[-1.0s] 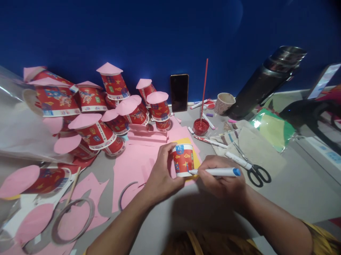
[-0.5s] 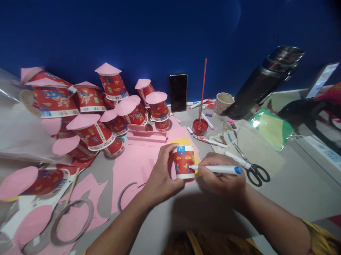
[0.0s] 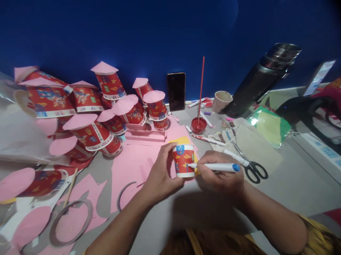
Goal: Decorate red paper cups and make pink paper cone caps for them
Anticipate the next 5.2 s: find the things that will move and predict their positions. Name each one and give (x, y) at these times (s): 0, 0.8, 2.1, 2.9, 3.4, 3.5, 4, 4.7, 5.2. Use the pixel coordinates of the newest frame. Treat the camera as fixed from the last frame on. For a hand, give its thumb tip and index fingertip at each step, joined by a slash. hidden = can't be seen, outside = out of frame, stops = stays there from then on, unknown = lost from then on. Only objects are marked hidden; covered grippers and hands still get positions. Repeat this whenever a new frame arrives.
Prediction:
white marker with blue end: (214, 166) (218, 164) (221, 168) (222, 170) (218, 176) (216, 176) (220, 173) (223, 171) (217, 174)
left hand: (186, 177)/(177, 145) (190, 178)/(178, 146) (193, 179)/(178, 146) (192, 176)/(177, 145) (189, 176)/(176, 145) (189, 177)/(176, 145) (191, 178)/(176, 145) stops
right hand: (200, 164)/(199, 172) (204, 161)/(203, 170) (206, 164)/(206, 173) (209, 168)/(207, 177) (203, 173)/(201, 182) (202, 173)/(199, 182) (206, 170)/(205, 180) (207, 168)/(206, 177) (204, 171)/(201, 179)

